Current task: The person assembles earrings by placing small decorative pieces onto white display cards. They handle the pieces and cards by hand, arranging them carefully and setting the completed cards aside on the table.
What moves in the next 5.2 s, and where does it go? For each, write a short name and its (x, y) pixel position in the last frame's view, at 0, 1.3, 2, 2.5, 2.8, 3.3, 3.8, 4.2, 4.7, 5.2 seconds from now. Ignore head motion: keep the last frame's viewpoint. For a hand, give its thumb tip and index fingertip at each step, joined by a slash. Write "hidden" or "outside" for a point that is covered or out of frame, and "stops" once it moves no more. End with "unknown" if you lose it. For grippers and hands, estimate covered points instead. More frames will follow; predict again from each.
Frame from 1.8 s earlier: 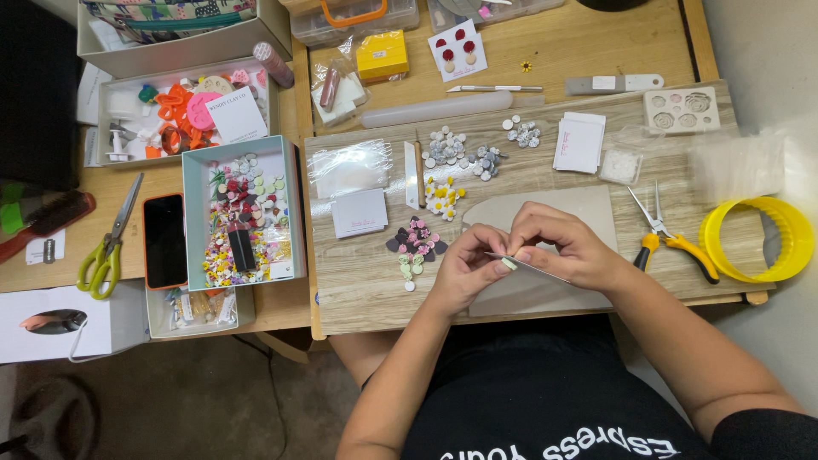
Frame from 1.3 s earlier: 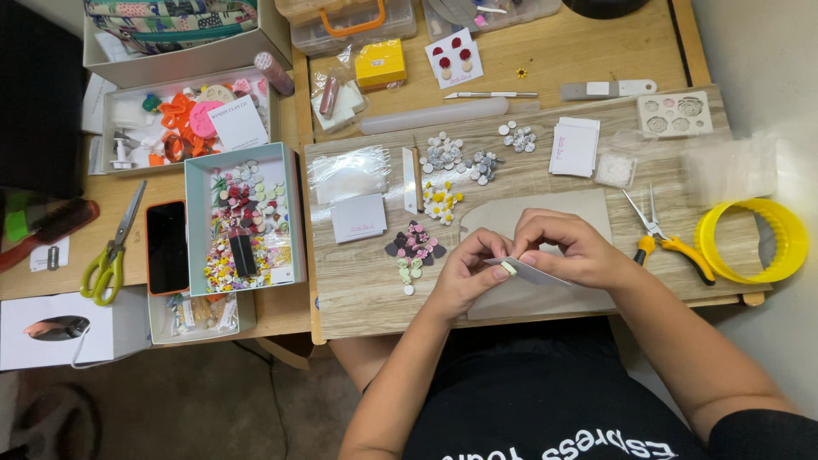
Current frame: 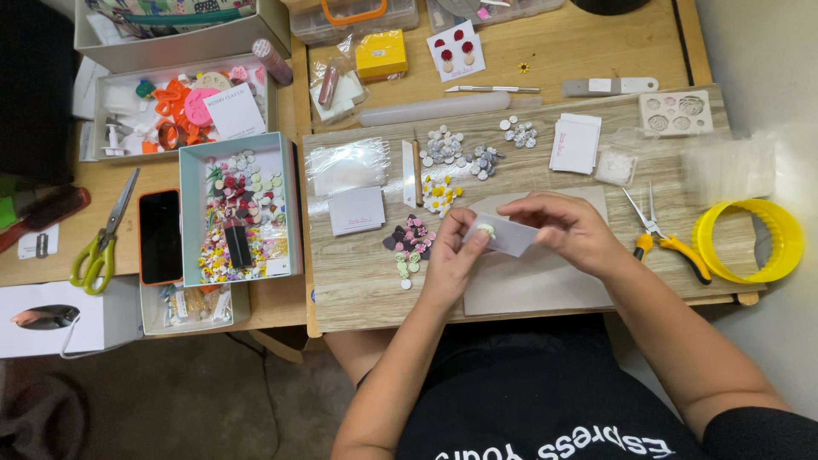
white earring display card: (501, 234) (508, 222) (509, 219) (500, 227) (504, 226) (517, 224) stops
pale green clay earring: (486, 231) (489, 226) (489, 221) (482, 225) (485, 227) (497, 230) stops
left hand: (487, 235)/(480, 229) (500, 239)/(476, 204) (495, 237)/(464, 204) (488, 227)/(463, 210) (491, 229)/(479, 215) (501, 234)/(490, 225) (500, 234)/(490, 221) (500, 234)/(491, 224) stops
right hand: (531, 223)/(506, 217) (518, 212)/(508, 194) (519, 209)/(510, 190) (516, 218)/(507, 204) (517, 220)/(510, 205) (508, 234)/(509, 219) stops

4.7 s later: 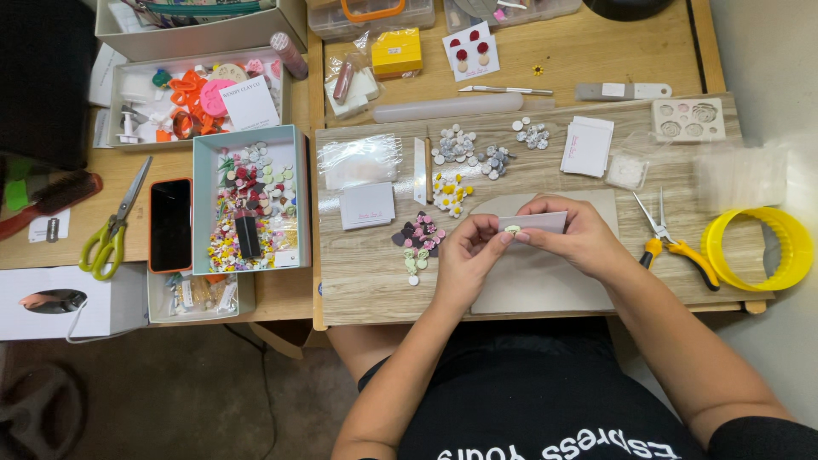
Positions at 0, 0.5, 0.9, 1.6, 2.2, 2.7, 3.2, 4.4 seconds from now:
white earring display card: (532, 224) (531, 224) (523, 220) (516, 225) (508, 227) (497, 228) (448, 222) (364, 251)
pale green clay earring: (513, 230) (511, 229) (504, 223) (497, 225) (491, 227) (476, 227) (428, 223) (347, 257)
left hand: (511, 234)/(502, 226) (510, 233)/(503, 227) (498, 226)/(487, 211) (505, 224)/(491, 210) (512, 230)/(504, 209) (500, 228)/(490, 209) (449, 220)/(437, 202) (360, 250)/(352, 235)
right hand: (520, 238)/(520, 226) (518, 238)/(519, 224) (526, 217)/(520, 198) (529, 219)/(518, 198) (528, 221)/(520, 198) (530, 212)/(521, 195) (487, 205)/(475, 191) (413, 256)/(417, 245)

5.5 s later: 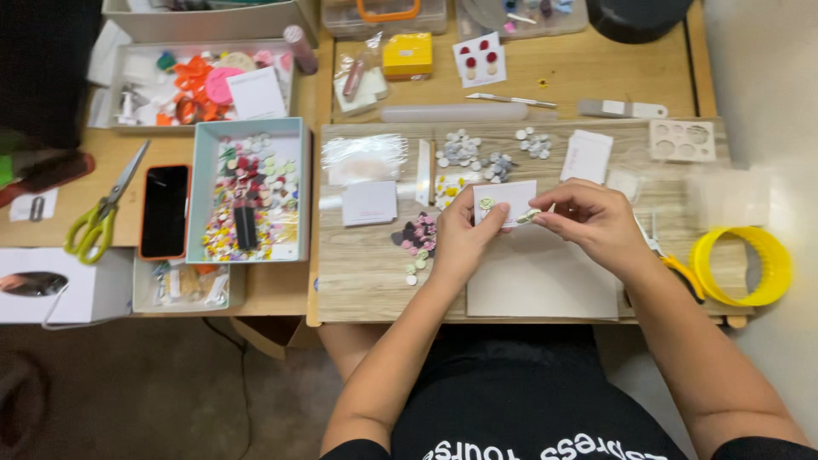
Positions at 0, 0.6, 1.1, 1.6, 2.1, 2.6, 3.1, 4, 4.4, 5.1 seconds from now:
white earring display card: (505, 204) (533, 211) (524, 216) (518, 205) (516, 209) (514, 210) (513, 212) (510, 217) (513, 218) (526, 212)
pale green clay earring: (486, 206) (515, 211) (509, 215) (500, 207) (499, 209) (495, 211) (494, 212) (490, 218) (496, 219) (510, 212)
pale green clay earring: (528, 216) (551, 217) (539, 218) (533, 206) (533, 210) (529, 212) (528, 213) (526, 214) (528, 214) (536, 213)
left hand: (503, 205)/(498, 195) (529, 213)/(526, 194) (520, 218)/(518, 199) (521, 209)/(516, 192) (521, 209)/(512, 195) (518, 207)/(508, 197) (517, 209)/(508, 196) (525, 217)/(514, 203) (529, 214)/(515, 206) (544, 211)/(532, 206)
right hand: (534, 218)/(536, 206) (555, 217)/(560, 206) (547, 215)/(551, 203) (531, 215)/(546, 204) (530, 216)/(544, 212) (531, 219)/(541, 215) (540, 209)/(539, 199) (537, 213)/(538, 208) (555, 207)/(555, 201) (632, 177)/(634, 174)

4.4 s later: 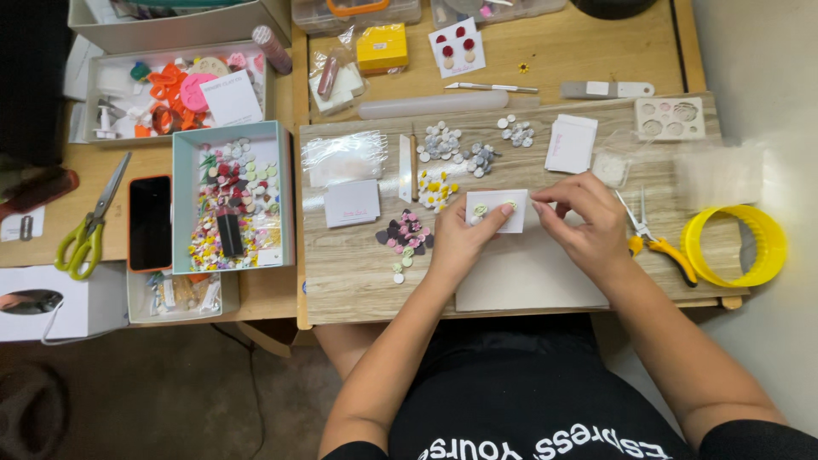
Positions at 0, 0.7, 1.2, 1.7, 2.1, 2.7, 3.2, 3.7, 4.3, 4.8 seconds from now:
white earring display card: (496, 211) (511, 203) (510, 205) (508, 204) (510, 206) (505, 207) (507, 209) (505, 209) (483, 221) (480, 224)
pale green clay earring: (479, 212) (495, 204) (494, 204) (491, 205) (492, 206) (488, 208) (490, 210) (487, 209) (463, 220) (459, 223)
pale green clay earring: (510, 206) (518, 205) (523, 205) (522, 203) (521, 204) (518, 206) (520, 208) (517, 209) (497, 219) (492, 221)
left hand: (512, 206)/(498, 198) (528, 200)/(517, 196) (520, 203)/(513, 195) (520, 202)/(513, 194) (522, 203)/(514, 196) (519, 204)/(510, 196) (518, 206)/(511, 198) (516, 205)/(508, 196) (495, 217)/(487, 204) (491, 220)/(486, 206)
right hand: (536, 198)/(536, 192) (618, 161)/(619, 157) (600, 169)/(608, 167) (597, 173)/(609, 170) (601, 171)/(607, 170) (603, 166)/(608, 165) (604, 169)/(605, 165) (558, 189)/(559, 180) (512, 212)/(513, 203) (512, 212)/(515, 209)

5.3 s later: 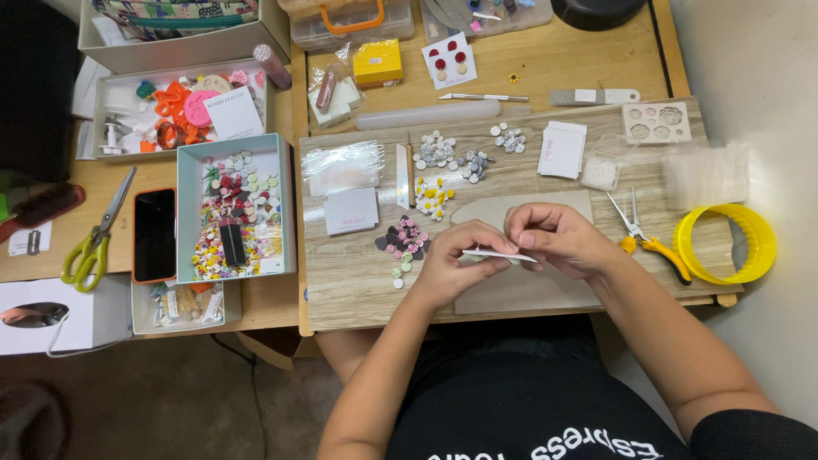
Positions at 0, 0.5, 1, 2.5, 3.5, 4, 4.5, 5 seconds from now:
white earring display card: (500, 256) (499, 258) (498, 259) (488, 248) (483, 218) (480, 227) (482, 235) (475, 128)
pale green clay earring: (470, 258) hidden hidden hidden (466, 221) (464, 232) (464, 239) (459, 132)
pale green clay earring: hidden hidden hidden (500, 254) (496, 218) (493, 227) (495, 235) (489, 124)
left hand: (515, 263)/(510, 248) (515, 266)/(510, 253) (513, 266)/(508, 254) (500, 254)/(490, 242) (456, 221)/(457, 207) (451, 232)/(449, 222) (452, 238)/(452, 232) (446, 135)/(444, 132)
right hand: (517, 236)/(514, 235) (519, 243)/(515, 243) (522, 248)/(520, 248) (504, 245)/(500, 248) (511, 218)/(508, 210) (506, 230)/(504, 220) (508, 233)/(507, 224) (504, 123)/(499, 114)

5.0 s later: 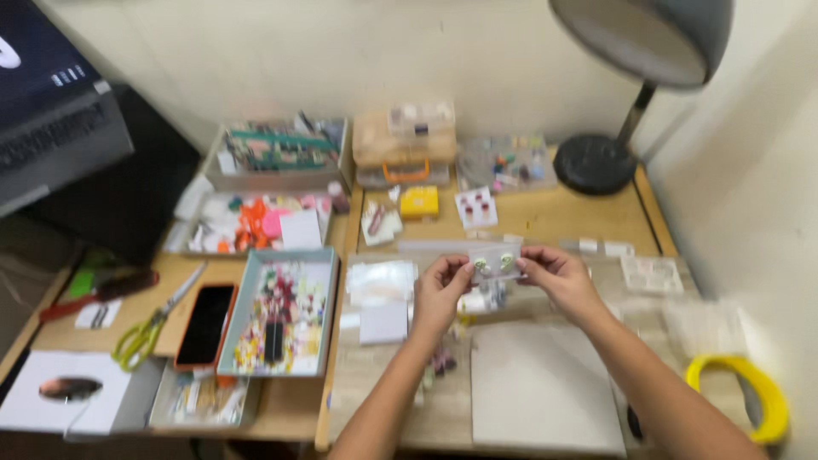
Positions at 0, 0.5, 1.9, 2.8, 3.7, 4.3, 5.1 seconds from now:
white earring display card: (495, 264) (479, 209) (479, 221) stops
pale green clay earring: (482, 266) (469, 211) (469, 222) stops
pale green clay earring: (506, 262) (487, 209) (486, 221) stops
left hand: (470, 267)/(469, 264) (462, 210)/(460, 206) (453, 220)/(456, 215) (488, 357)/(489, 353) (457, 365)/(463, 362) (450, 361)/(450, 359) (414, 355)/(416, 357)
right hand: (519, 263)/(515, 255) (497, 211)/(496, 203) (498, 218)/(498, 212) (511, 350)/(507, 345) (502, 357)/(499, 351) (487, 355)/(483, 346) (488, 352)/(491, 350)

